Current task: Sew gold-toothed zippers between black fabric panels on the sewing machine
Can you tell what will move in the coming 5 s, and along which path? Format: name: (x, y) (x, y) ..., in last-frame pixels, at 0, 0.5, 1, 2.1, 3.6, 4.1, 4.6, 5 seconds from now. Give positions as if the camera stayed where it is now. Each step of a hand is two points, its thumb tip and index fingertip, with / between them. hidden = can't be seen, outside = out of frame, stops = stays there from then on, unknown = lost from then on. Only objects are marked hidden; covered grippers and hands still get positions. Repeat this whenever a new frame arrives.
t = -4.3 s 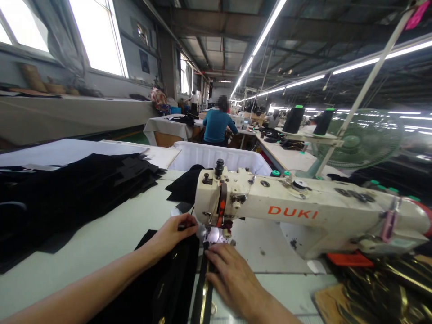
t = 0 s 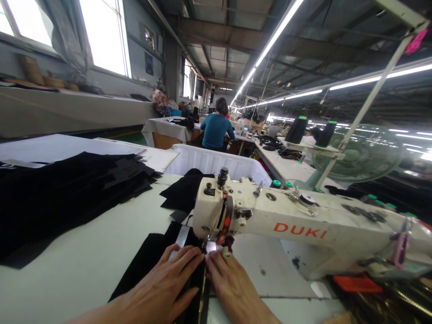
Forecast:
gold-toothed black zipper: (204, 299) (204, 294) (205, 291) outside outside (203, 314) (202, 303) (202, 303)
black fabric panel with trim and metal ring: (162, 279) (163, 277) (164, 275) outside outside (147, 305) (156, 279) (160, 278)
left hand: (192, 285)/(208, 258) (190, 287)/(208, 259) (189, 284)/(207, 258) outside outside unknown
right hand: (212, 273)/(203, 256) (211, 272)/(203, 256) (215, 271)/(204, 256) outside/(208, 299) outside (206, 302)/(196, 288) (218, 271)/(205, 256) (218, 257)/(208, 251)

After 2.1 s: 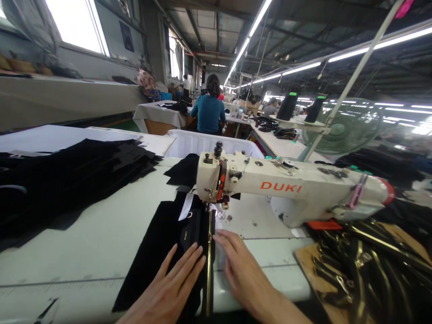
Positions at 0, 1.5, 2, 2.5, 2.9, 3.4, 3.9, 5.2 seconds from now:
gold-toothed black zipper: (209, 265) (208, 266) (211, 248) (209, 240) (209, 242) (209, 245) (208, 242) (208, 212)
black fabric panel with trim and metal ring: (169, 257) (165, 258) (169, 241) (174, 226) (176, 227) (175, 228) (174, 226) (179, 202)
left hand: (194, 303)/(210, 255) (189, 323)/(213, 273) unknown
right hand: (231, 263)/(213, 238) (217, 299)/(201, 297) (212, 241)/(204, 234) (220, 224)/(209, 214) (219, 215)/(211, 212) (219, 212)/(216, 210) (218, 204)/(215, 198) (218, 230)/(207, 218)

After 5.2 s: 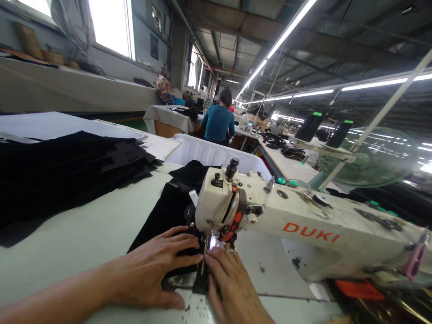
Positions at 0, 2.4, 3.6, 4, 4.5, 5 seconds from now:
gold-toothed black zipper: (205, 248) (201, 284) (195, 312) (201, 320) (207, 287) (206, 299)
black fabric panel with trim and metal ring: (169, 229) (246, 273) (244, 312) (249, 317) outside outside
plain black fabric panel: hidden hidden (134, 305) (130, 317) outside (139, 318)
right hand: (215, 276)/(202, 257) (205, 318)/(198, 290) outside/(193, 290) (209, 312)/(197, 288) outside outside/(181, 315)

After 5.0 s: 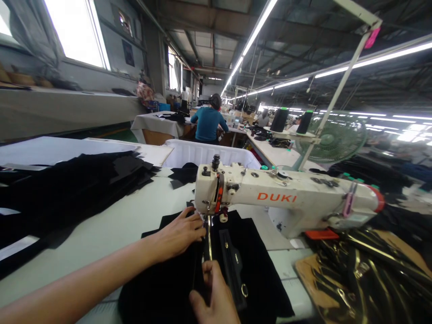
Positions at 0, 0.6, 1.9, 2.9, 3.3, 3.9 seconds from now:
gold-toothed black zipper: (211, 255) (211, 261) (205, 241) (205, 241) (205, 241) (206, 260)
black fabric panel with trim and metal ring: (248, 268) (243, 258) (236, 242) (235, 242) (236, 240) (239, 255)
plain black fabric panel: (165, 274) (171, 261) (172, 244) (171, 244) (172, 242) (169, 260)
left hand: (202, 238)/(204, 240) (204, 258)/(209, 238) (200, 259)/(212, 231) (200, 259)/(211, 231) (197, 254)/(211, 227) (200, 252)/(209, 227)
right hand: (191, 291)/(195, 270) (216, 245)/(207, 235) (210, 240)/(206, 235) (210, 240)/(206, 234) (211, 235)/(206, 229) (213, 237)/(205, 228)

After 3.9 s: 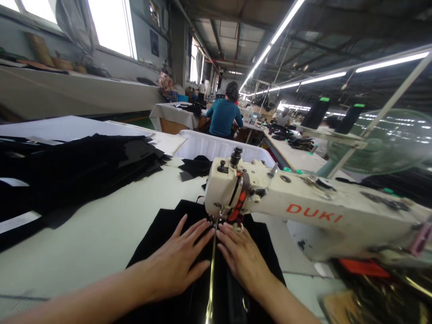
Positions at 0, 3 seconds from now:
black fabric panel with trim and metal ring: (251, 272) (262, 293)
right hand: (221, 243)/(213, 231) (205, 321)/(201, 312)

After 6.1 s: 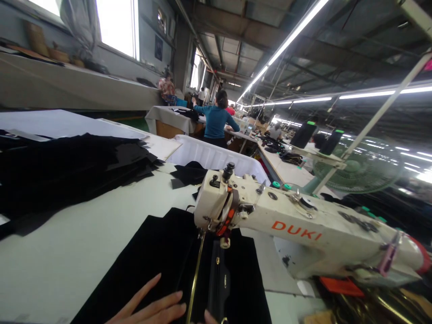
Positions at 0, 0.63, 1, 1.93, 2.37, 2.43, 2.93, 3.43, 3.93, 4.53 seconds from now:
gold-toothed black zipper: hidden hidden (201, 249) (204, 235) (204, 234) (204, 233) (204, 235) (204, 238) (205, 236) (204, 233)
black fabric panel with trim and metal ring: hidden hidden (239, 263) (240, 247) (239, 243) stops

